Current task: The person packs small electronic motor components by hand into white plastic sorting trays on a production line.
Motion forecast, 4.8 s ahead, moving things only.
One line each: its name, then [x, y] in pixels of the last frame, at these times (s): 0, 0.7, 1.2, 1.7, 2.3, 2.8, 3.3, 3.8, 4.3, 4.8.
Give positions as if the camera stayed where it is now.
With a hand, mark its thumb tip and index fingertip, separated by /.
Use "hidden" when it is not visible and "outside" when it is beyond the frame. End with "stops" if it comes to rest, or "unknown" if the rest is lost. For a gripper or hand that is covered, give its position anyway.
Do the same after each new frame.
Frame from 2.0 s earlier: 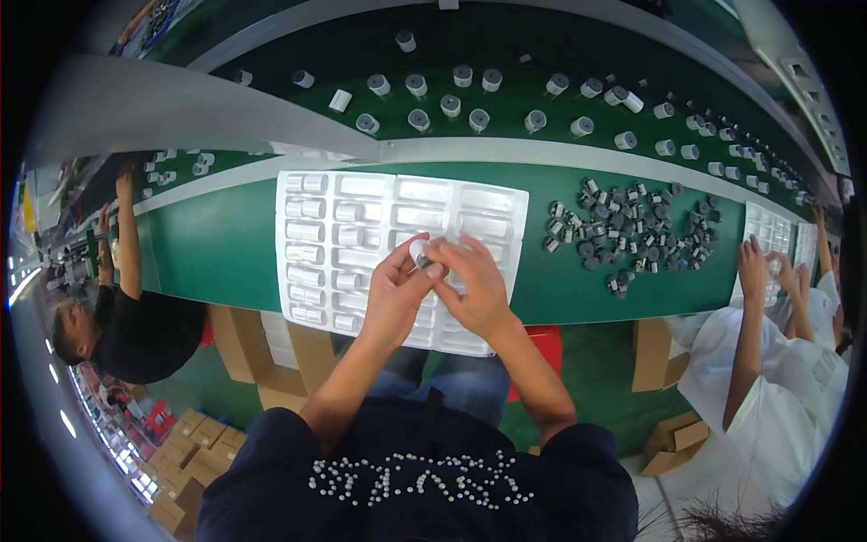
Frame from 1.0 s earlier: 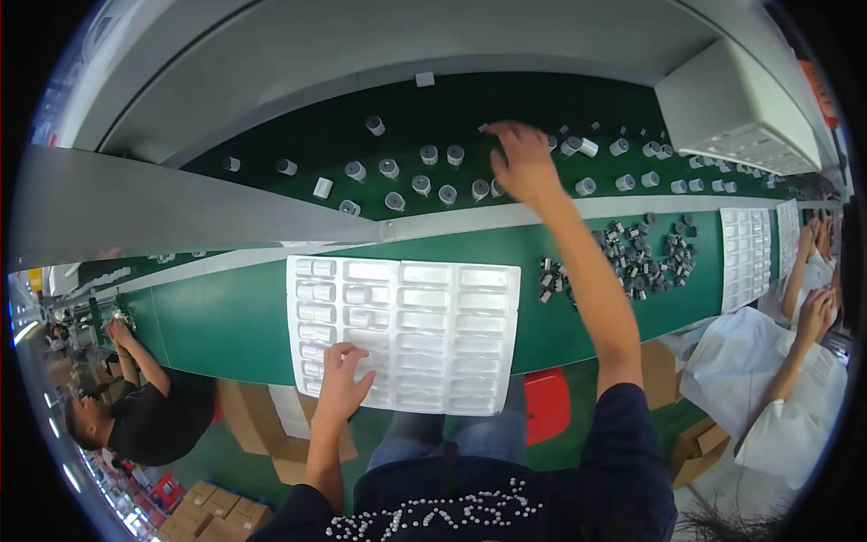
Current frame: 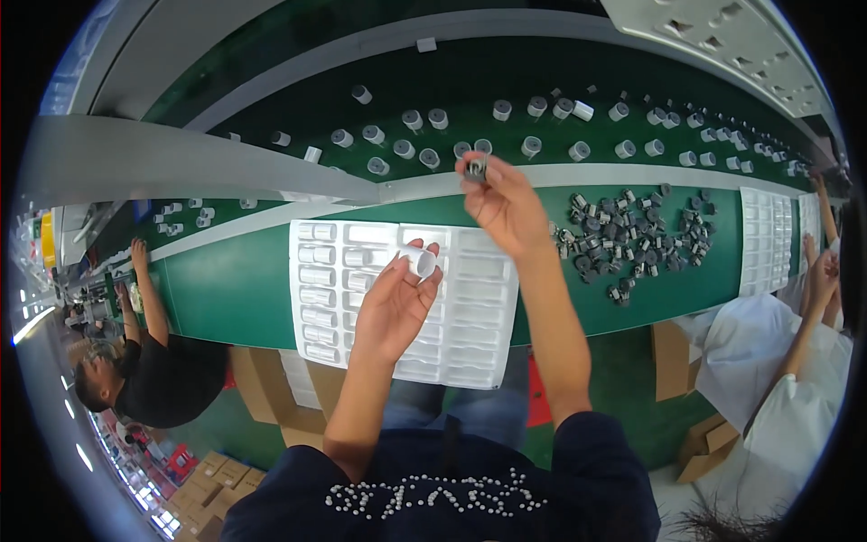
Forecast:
white cylindrical housing: [419, 262] [451, 258] [417, 254] [357, 284] hidden hidden hidden [420, 92] stops
dark gray motor insert: [475, 169] [484, 264] [426, 260] [347, 291] hidden hidden hidden hidden hidden hidden
white cylindrical housing: [355, 256] [355, 256] [355, 256] [355, 256] [355, 256] [355, 256] [362, 247] [392, 262] [442, 270] [454, 278]
dark gray motor insert: [557, 92] [557, 92] [557, 92] [557, 92] hidden hidden [478, 97] [429, 264] [462, 295] [465, 289]
left hand: [397, 265]/[417, 247] [438, 265]/[441, 236] [435, 271]/[420, 237] [395, 292]/[378, 260] unknown
right hand: [492, 170]/[467, 151] [470, 282]/[473, 249] [432, 283]/[432, 253] [396, 292]/[383, 268] [471, 83]/[471, 58] [536, 101]/[536, 90] [517, 97]/[505, 91] [471, 243]/[453, 239] [469, 310]/[489, 272] [470, 304]/[493, 282]

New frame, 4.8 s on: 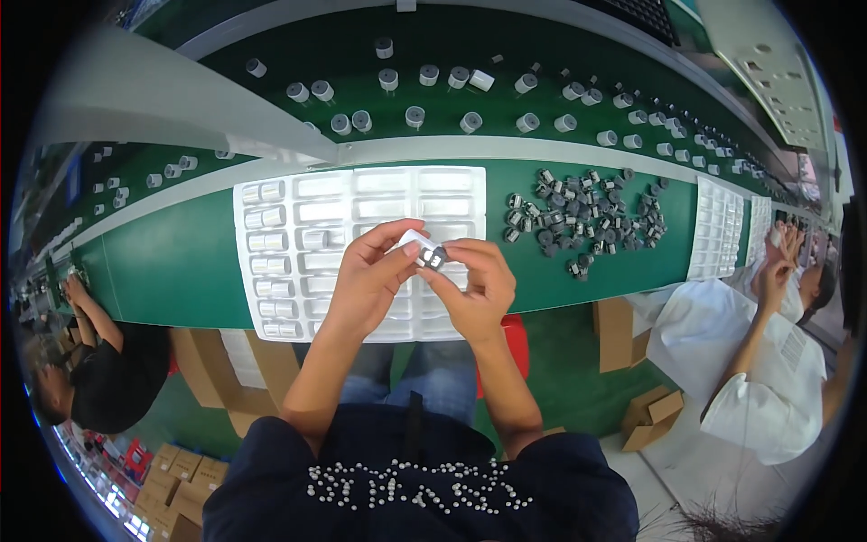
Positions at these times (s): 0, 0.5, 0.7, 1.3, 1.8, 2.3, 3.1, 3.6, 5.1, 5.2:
white cylindrical housing: [416, 245] [318, 246] [311, 256] [277, 177] [340, 28] stops
dark gray motor insert: [432, 257] [376, 261] [368, 267] hidden hidden hidden hidden hidden hidden hidden
white cylindrical housing: [316, 240] [316, 240] [316, 240] [316, 240] [316, 240] [304, 240] [322, 231] [348, 230] [392, 22] [392, 22]
dark gray motor insert: [497, 58] [497, 58] [497, 58] [497, 58] [487, 54] [478, 50] [423, 219] [388, 239] hidden hidden
left hand: [410, 244]/[418, 221] [376, 262]/[374, 229] [376, 271]/[370, 244] [336, 265]/[320, 238] [337, 258]/[331, 231] [322, 248]/[315, 231] [326, 231]/[344, 215] [356, 242]/[364, 216] [308, 313]/[306, 288] [293, 310]/[292, 289]
right hand: [426, 273]/[453, 250] [376, 273]/[385, 248] [369, 285]/[363, 258] [371, 174]/[369, 151] [456, 48]/[455, 21] [478, 57]/[477, 44] [421, 233]/[421, 207] [389, 257]/[399, 229] [472, 61]/[454, 41] [483, 68]/[461, 52]

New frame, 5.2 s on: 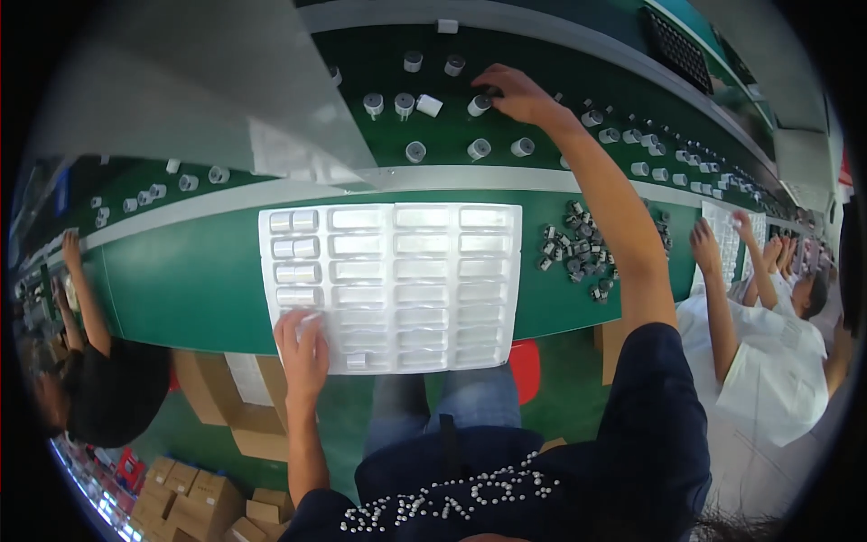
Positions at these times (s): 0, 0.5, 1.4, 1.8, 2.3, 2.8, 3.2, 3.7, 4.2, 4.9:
white cylindrical housing: hidden [313, 323] [426, 306] [431, 305] [426, 302] [517, 102] [522, 54] stops
dark gray motor insert: [493, 91] [503, 132] [461, 315] [456, 314] [434, 315] hidden hidden hidden hidden hidden
white cylindrical housing: [313, 341] [313, 341] [313, 341] [313, 341] [313, 341] [313, 341] [316, 343] [320, 346] [404, 291] [456, 298]
dark gray motor insert: hidden hidden hidden hidden hidden hidden [521, 84] [524, 83] [577, 223] [484, 303]
left hand: [316, 335]/[316, 315] [312, 333]/[307, 316] [412, 309]/[416, 279] [421, 306]/[424, 278] [439, 309]/[426, 277] [400, 329]/[390, 290] [329, 360]/[328, 336] [320, 360]/[318, 346] [385, 286]/[402, 275] [454, 282]/[461, 288]
right hand: [494, 98]/[473, 82] [525, 121]/[515, 116] [443, 320]/[452, 290] [444, 319]/[458, 284] [433, 320]/[439, 286] [495, 109]/[511, 81] [522, 58]/[521, 33] [534, 93]/[527, 74] [589, 231]/[570, 201] [480, 318]/[482, 290]

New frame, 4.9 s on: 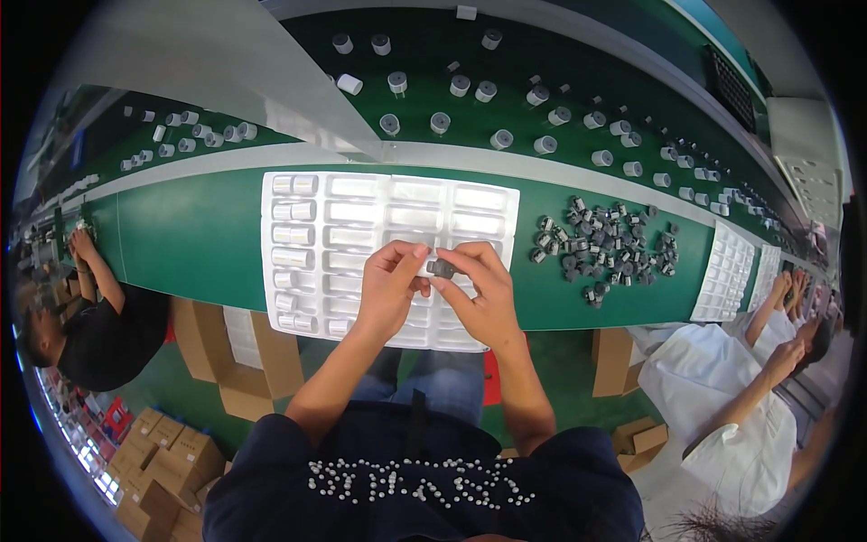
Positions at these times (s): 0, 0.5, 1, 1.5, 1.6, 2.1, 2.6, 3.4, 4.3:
white cylindrical housing: [423, 264] [421, 267] [399, 290] [549, 53] [543, 52] [514, 43] [477, 34] stops
white cylindrical housing: [337, 327] [337, 327] [337, 327] [337, 327] [337, 327] [337, 327] [349, 319] [370, 305] [435, 286]
dark gray motor insert: hidden hidden hidden hidden hidden [532, 62] [520, 183] [474, 273] [449, 294]
left hand: [419, 247]/[427, 255] [431, 282]/[432, 250] [419, 299]/[420, 279] [337, 314]/[327, 297] [326, 323]/[314, 305] [336, 328]/[329, 309] [350, 349]/[360, 332] [375, 313]/[375, 299] [427, 288]/[432, 268]
right hand: [438, 283]/[440, 256] [427, 288]/[436, 266] [415, 298]/[406, 281] [541, 55]/[546, 39] [530, 43]/[543, 27] [525, 59]/[533, 47] [535, 184]/[515, 167] [463, 283]/[468, 260] [446, 307]/[457, 285]

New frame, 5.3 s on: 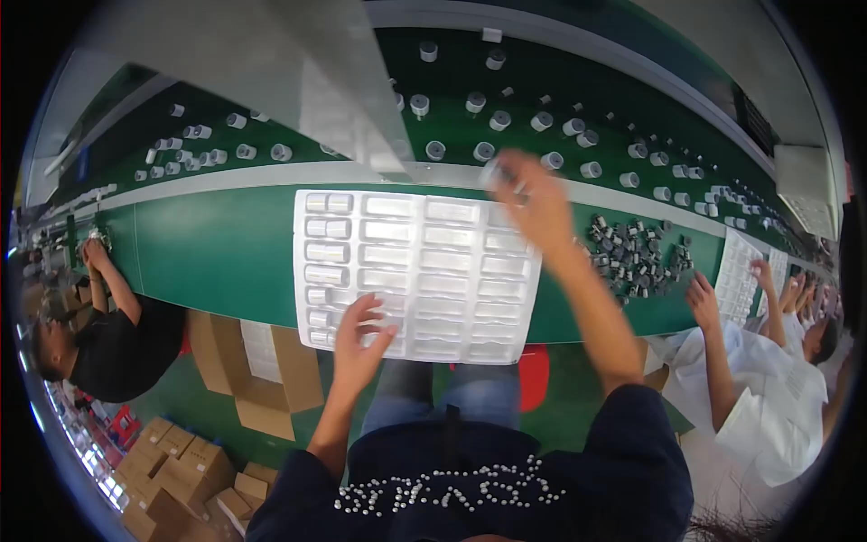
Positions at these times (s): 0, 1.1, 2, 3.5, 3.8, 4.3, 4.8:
white cylindrical housing: [493, 175] [530, 78] hidden hidden hidden hidden hidden
white cylindrical housing: hidden [336, 338] [404, 322] [506, 306] [495, 300] [491, 299] [474, 305]
dark gray motor insert: hidden [532, 106] [508, 296] [508, 309] [500, 305] [485, 303] [464, 312]
left hand: [391, 331]/[378, 302] [337, 351]/[342, 333] [387, 319]/[405, 304] [476, 309]/[489, 290] [470, 306]/[479, 285] [466, 307]/[473, 289] [470, 318]/[468, 281]
right hand: [496, 187]/[502, 161] [529, 117]/[534, 101] [521, 299]/[514, 284] [505, 326]/[524, 299] [500, 322]/[514, 297] [489, 318]/[499, 292] [466, 327]/[473, 301]

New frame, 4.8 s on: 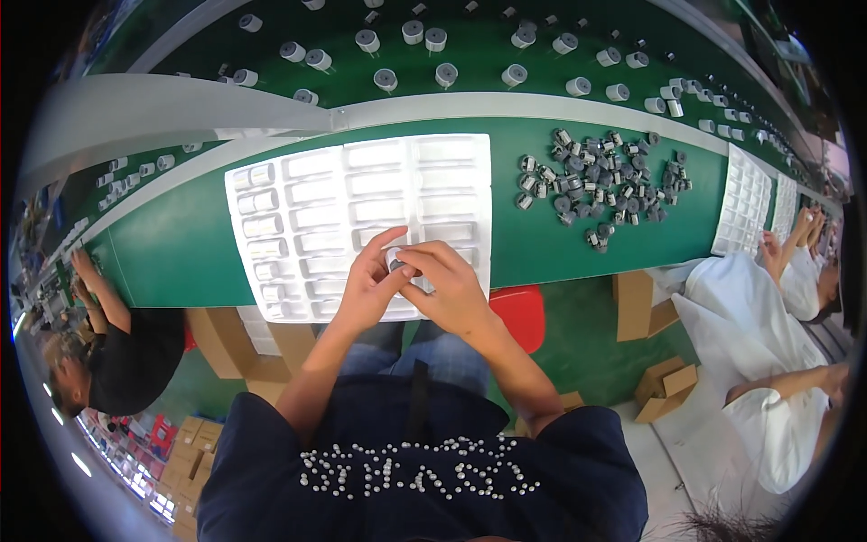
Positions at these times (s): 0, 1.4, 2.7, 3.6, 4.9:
white cylindrical housing: [274, 312] [268, 319] [321, 245] [395, 242] [349, 239]
dark gray motor insert: hidden hidden [368, 222] [406, 240] [358, 242]
left hand: [411, 271]/[405, 230] [268, 320]/[267, 310] [318, 253]/[325, 217] [384, 242]/[396, 219] [372, 247]/[364, 218]
right hand: [403, 281]/[403, 253] [349, 26]/[364, 11] [373, 217]/[355, 194] [419, 254]/[406, 224] [369, 259]/[344, 229]

